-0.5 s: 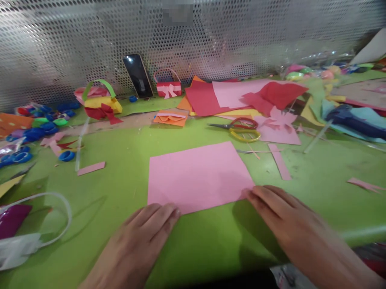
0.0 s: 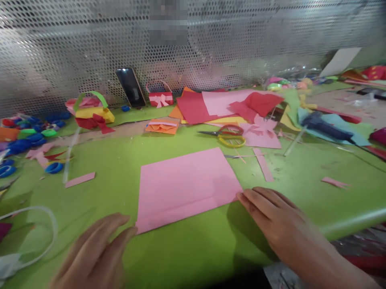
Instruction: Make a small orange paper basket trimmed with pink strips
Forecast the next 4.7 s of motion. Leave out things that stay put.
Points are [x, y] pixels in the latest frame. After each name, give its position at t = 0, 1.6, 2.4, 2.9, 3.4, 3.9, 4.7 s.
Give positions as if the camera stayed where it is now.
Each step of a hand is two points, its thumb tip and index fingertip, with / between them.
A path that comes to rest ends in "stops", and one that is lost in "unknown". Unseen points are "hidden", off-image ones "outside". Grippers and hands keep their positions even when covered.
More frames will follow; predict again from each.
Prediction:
pink paper sheet with folded edge: [186, 187] [163, 197] [165, 195] [165, 195] [194, 204] [191, 203] [189, 201]
thin metal craft knife: hidden [267, 219] hidden hidden [282, 242] [287, 260] [276, 245]
left hand: [132, 244]/[149, 222] [181, 254]/[182, 216] unknown
right hand: [258, 208]/[238, 197] [285, 252]/[275, 213] unknown

